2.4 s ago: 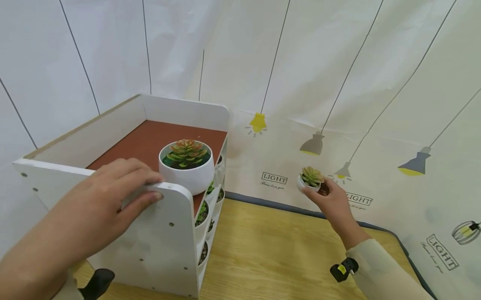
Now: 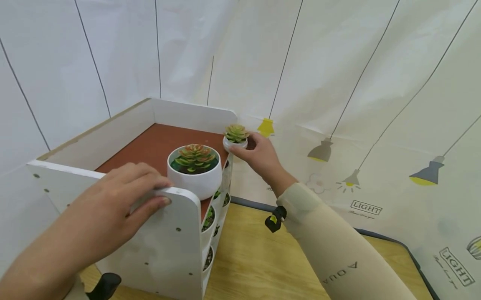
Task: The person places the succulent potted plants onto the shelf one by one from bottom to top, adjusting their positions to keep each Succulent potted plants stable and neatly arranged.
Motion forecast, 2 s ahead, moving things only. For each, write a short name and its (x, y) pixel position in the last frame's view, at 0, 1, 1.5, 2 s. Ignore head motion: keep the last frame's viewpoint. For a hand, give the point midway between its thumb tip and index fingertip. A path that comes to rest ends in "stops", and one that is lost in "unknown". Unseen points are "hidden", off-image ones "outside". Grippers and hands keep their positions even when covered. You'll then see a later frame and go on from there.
small succulent in white pot: (236, 138) (223, 136) (219, 134) (219, 135)
right hand: (234, 142) (233, 142) (230, 144) (246, 151)

